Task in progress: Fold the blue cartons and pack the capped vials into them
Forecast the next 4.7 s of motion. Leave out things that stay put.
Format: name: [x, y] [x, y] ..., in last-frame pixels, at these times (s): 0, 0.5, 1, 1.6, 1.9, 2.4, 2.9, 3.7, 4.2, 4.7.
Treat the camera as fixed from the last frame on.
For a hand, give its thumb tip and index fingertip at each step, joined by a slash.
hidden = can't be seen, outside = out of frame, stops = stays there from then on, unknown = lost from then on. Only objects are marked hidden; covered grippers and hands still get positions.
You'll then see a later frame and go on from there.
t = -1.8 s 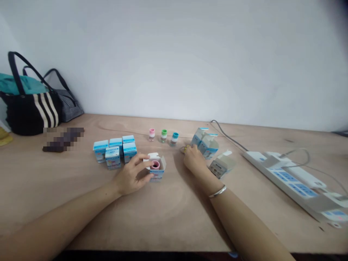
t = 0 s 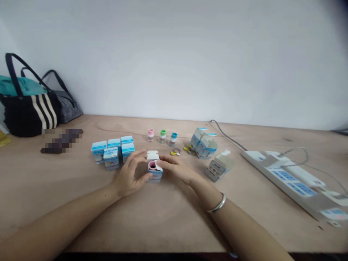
blue and white carton: [154, 172] [155, 172] [155, 171] [155, 171] [156, 169] [148, 153] [135, 155] [134, 151] stops
blue and white carton: [207, 146] [207, 146] [207, 146] [207, 146] [207, 146] [207, 146] [207, 146] [209, 143] [156, 157] [157, 163]
blue and white carton: [111, 158] [111, 158] [111, 158] [111, 158] [111, 158] [107, 155] [106, 153] [107, 160] stops
blue and white carton: [128, 152] [128, 152] [128, 152] [128, 152] [128, 152] [126, 151] [123, 154] [121, 152] [122, 156] [122, 156]
left hand: [149, 172]/[149, 162] [148, 172]/[151, 167] [149, 172]/[148, 167] [148, 173]/[153, 168] [154, 174]/[155, 169] [131, 159]/[139, 153] [127, 158]/[130, 147] [143, 172]/[147, 161] [152, 173]/[153, 155] [153, 171]/[156, 151]
right hand: [157, 162]/[153, 160] [160, 162]/[161, 161] [159, 168]/[160, 167] [159, 175]/[161, 175] [157, 178]/[159, 168] [149, 156]/[147, 144] [138, 159]/[135, 145] [191, 142]/[189, 143] [154, 159]/[145, 154] [159, 156]/[152, 151]

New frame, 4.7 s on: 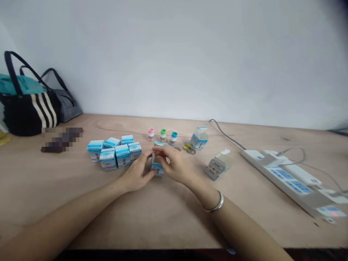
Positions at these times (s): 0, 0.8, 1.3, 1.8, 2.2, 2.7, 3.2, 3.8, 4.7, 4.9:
blue and white carton: [158, 162] [157, 168] [158, 168] [158, 173] [155, 172] [156, 171] [155, 171] [155, 172] [156, 170] [156, 169]
blue-capped vial: [174, 137] [174, 137] [175, 139] [163, 158] [154, 164] [152, 165] [152, 165] [152, 165] hidden hidden
metal clamp with yellow key: [178, 149] [178, 149] [178, 149] [178, 149] [178, 149] [175, 154] [173, 144] [161, 158] hidden hidden
left hand: [154, 170]/[157, 150] [152, 175]/[153, 158] [152, 175]/[154, 155] [152, 176]/[150, 151] [150, 173]/[152, 152] [148, 174]/[151, 164] [148, 174]/[151, 163] [148, 174]/[151, 164] [149, 172]/[152, 162] [150, 172]/[152, 161]
right hand: [160, 155]/[152, 150] [167, 155]/[163, 151] [176, 138]/[176, 136] [164, 160]/[167, 149] [158, 163]/[155, 156] [177, 154]/[174, 152] [175, 147]/[167, 138] [163, 161]/[159, 147] [161, 159]/[161, 150] [159, 160]/[159, 151]

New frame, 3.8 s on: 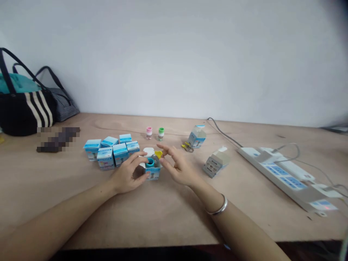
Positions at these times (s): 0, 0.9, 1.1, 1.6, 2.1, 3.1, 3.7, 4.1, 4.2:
blue and white carton: [152, 170] [153, 168] [154, 167] [153, 167] [154, 167] [138, 139] stops
blue and white carton: [197, 137] [197, 137] [197, 137] [197, 137] [197, 137] [199, 134] [164, 140] [144, 153] [148, 155]
left hand: [146, 173]/[149, 162] [147, 170]/[150, 160] [147, 170]/[150, 159] [148, 171]/[146, 154] [148, 172]/[150, 156] [142, 161]/[142, 153] [141, 160]/[141, 143] [147, 163]/[146, 143] [147, 163]/[146, 146]
right hand: [161, 159]/[156, 146] [159, 157]/[158, 149] [157, 159]/[156, 150] [158, 164]/[157, 162] [155, 171]/[158, 164] [181, 136]/[189, 130] [156, 149]/[156, 138] [149, 157]/[144, 149] [153, 154]/[149, 150]

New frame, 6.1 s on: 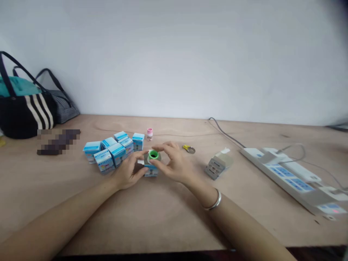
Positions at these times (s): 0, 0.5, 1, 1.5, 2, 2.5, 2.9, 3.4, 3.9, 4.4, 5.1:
blue and white carton: [151, 168] [151, 167] [152, 168] [151, 168] [152, 168] [151, 169] [152, 169] [152, 167] [151, 167] [151, 167] [142, 155]
metal clamp with yellow key: [189, 149] [176, 148] [169, 148] [172, 149] [167, 144] [154, 150] [155, 154] [157, 160] hidden hidden hidden
metal clamp with yellow key: [188, 149] [175, 150] [168, 150] [169, 151] stops
left hand: [146, 168]/[145, 158] [146, 168]/[150, 158] [146, 168]/[150, 159] [146, 168]/[150, 159] [146, 168]/[152, 158] [147, 168]/[150, 160] [147, 168]/[150, 160] [149, 171]/[142, 153] [149, 170]/[148, 160] [149, 171]/[146, 156] [142, 162]/[152, 155]
right hand: [152, 159]/[152, 150] [176, 146]/[178, 140] [171, 151]/[168, 146] [170, 151]/[171, 145] [168, 146]/[169, 148] [155, 158]/[153, 159] [158, 157]/[158, 158] [162, 150]/[161, 146] [157, 159]/[157, 151] [157, 164]/[154, 165] [169, 153]/[171, 154]

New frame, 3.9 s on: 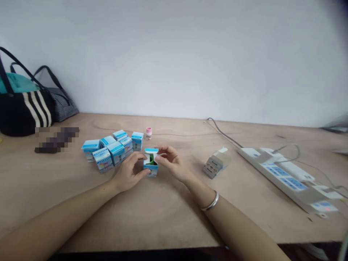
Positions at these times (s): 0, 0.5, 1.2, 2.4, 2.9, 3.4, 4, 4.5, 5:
blue and white carton: [151, 165] [150, 165] [141, 154] [131, 145] stops
blue and white carton: [216, 164] [216, 164] [216, 164] [152, 153] [151, 159] [151, 160] [152, 159] [151, 165] [152, 161]
pink-capped vial: [149, 133] [149, 133] [149, 133] [149, 133] [149, 133] [149, 133] [150, 132] [156, 149] [150, 157]
left hand: [148, 168]/[147, 159] [148, 169]/[145, 154] [141, 160]/[151, 154] [148, 169]/[147, 153] [147, 166]/[149, 148] [146, 167]/[144, 158] stops
right hand: [156, 157]/[156, 150] [156, 163]/[153, 163] [168, 152]/[170, 153] [149, 169]/[138, 169] [160, 159]/[151, 147] [156, 156]/[152, 150] [151, 131]/[149, 130] [161, 150]/[163, 149] [166, 146]/[165, 143]

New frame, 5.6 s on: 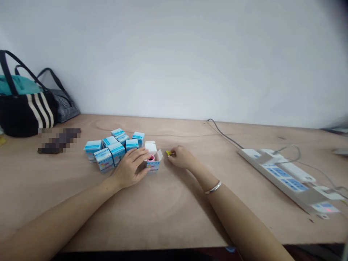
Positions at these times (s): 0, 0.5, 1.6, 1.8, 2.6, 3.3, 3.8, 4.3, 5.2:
metal clamp with yellow key: [169, 154] [168, 155] [162, 151] [160, 152] [157, 157] stops
right hand: [170, 155]/[171, 157] [166, 155]/[170, 158] [160, 147]/[158, 153] [157, 149]/[158, 154] [157, 154]/[156, 153] [157, 152]/[158, 154] [157, 153]/[156, 153] [156, 154]/[154, 150] [160, 154]/[160, 157]

